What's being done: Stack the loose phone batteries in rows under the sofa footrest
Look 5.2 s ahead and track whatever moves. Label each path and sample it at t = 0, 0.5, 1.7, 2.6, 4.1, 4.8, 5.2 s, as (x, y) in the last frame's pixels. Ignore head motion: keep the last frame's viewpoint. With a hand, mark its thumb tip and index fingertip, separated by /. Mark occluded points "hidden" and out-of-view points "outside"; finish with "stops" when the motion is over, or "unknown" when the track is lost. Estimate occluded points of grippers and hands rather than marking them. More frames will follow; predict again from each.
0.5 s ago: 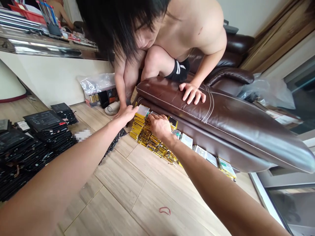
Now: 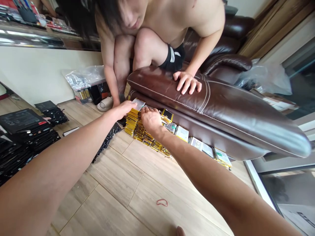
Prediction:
white battery with black label: hidden hidden hidden hidden (164, 114) (178, 121) (138, 230)
black-topped bunch of yellow-edged batteries: (167, 115) (168, 116) (158, 114) (162, 113) (160, 104) (163, 108) (161, 116)
left hand: (141, 104)/(138, 107) (139, 104)/(134, 100) (153, 120)/(162, 109) (153, 126)/(166, 111) (161, 112)/(163, 106) (165, 116)/(168, 110) (163, 125)/(162, 116)
right hand: (144, 114)/(143, 109) (164, 121)/(172, 114) (158, 124)/(164, 109) (166, 110)/(167, 107) (158, 119)/(166, 108) (170, 124)/(175, 119) outside/(135, 210)

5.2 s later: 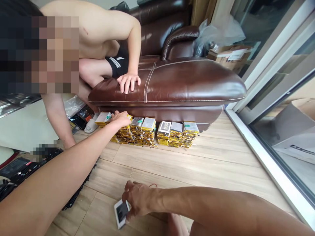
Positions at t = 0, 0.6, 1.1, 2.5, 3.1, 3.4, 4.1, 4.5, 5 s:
white battery with black label: (122, 213) outside stops
white battery with grey label: (165, 127) (165, 127) (165, 127) (165, 127) (165, 127) (165, 128) (164, 129) (159, 140) (109, 230)
left hand: (129, 124)/(128, 117) (130, 121)/(130, 113) (124, 126)/(132, 118) (125, 129)/(119, 123) (124, 127)/(122, 124) unknown
right hand: (126, 219)/(122, 200) (150, 189)/(145, 176) (152, 182)/(148, 172) (124, 126)/(131, 117) (123, 125)/(130, 117) (147, 128)/(146, 120) (167, 127)/(167, 125) (157, 144)/(163, 137) (105, 227)/(117, 221)

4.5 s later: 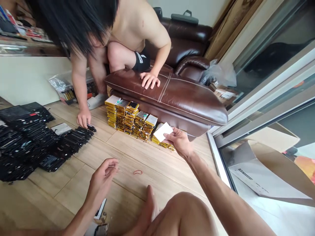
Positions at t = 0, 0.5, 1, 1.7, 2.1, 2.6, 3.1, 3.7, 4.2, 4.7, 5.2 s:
white battery with grey label: (163, 132) (116, 182) (114, 190) (113, 203) (115, 191) (115, 178) (124, 174) (157, 144) (167, 148) (171, 147) (173, 146)
left hand: (118, 165)/(118, 162) (114, 188)/(116, 188) (107, 196)/(110, 189) (104, 196)/(105, 189) (120, 184)/(122, 172) (120, 168)/(118, 162) (121, 170)/(123, 158) (158, 139)/(153, 138) (158, 132)/(160, 133) (169, 137)/(176, 132) (167, 166)/(168, 165)
right hand: (163, 134)/(166, 132) (121, 175)/(121, 179) (120, 194)/(116, 188) (121, 204)/(114, 196) (114, 197)/(116, 194) (118, 188)/(118, 189) (132, 172)/(132, 184) (160, 145)/(160, 148) (169, 152)/(169, 152) (173, 151)/(174, 151) (175, 150)/(176, 150)

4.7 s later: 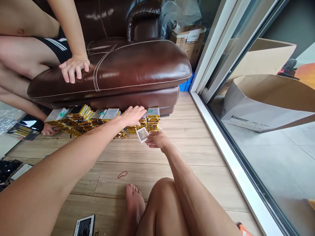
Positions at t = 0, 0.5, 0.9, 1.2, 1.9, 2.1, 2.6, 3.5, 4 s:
white battery with grey label: (143, 134) (145, 132) (143, 129) (144, 126) (143, 123) stops
left hand: (140, 124)/(146, 114) (148, 156)/(150, 153) (147, 148)/(152, 143) (143, 119)/(144, 111) (138, 121)/(145, 116) (138, 123)/(145, 117) (136, 122)/(146, 116) (138, 120)/(144, 115) (139, 119)/(143, 114)
right hand: (146, 138)/(146, 138) (148, 136)/(148, 136) (146, 132)/(146, 133) (146, 129)/(145, 129) (144, 123)/(143, 125) (144, 123)/(142, 125) (144, 124)/(143, 125) (143, 122)/(139, 123) (143, 122)/(139, 123)

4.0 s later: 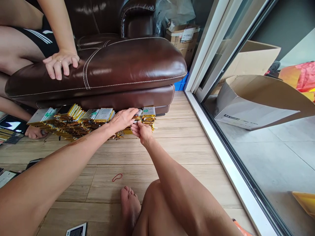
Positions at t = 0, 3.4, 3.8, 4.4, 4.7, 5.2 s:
thin stack of large silver batteries: hidden outside outside outside outside (83, 191)
left hand: (133, 119)/(138, 113) outside outside outside outside (85, 197)/(84, 183)

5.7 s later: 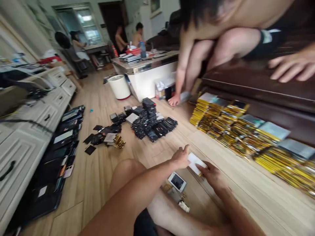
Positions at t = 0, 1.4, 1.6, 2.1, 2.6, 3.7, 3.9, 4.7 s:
thick bundle of yellow-edged silver batteries: (115, 140) (120, 145) (121, 148) (117, 147) (116, 156) (126, 152) (160, 149) (275, 201)
left hand: (190, 162)/(191, 150) (118, 140)/(118, 140) (117, 143)/(116, 142) (112, 143)/(113, 141) (106, 153)/(113, 148) (104, 153)/(118, 143) (146, 146)/(158, 137) (274, 191)/(277, 184)
right hand: (196, 163)/(196, 162) (120, 135)/(118, 144) (119, 137)/(118, 145) (115, 137)/(117, 142) (118, 146)/(120, 149) (136, 138)/(137, 139) (179, 163)/(177, 146) outside

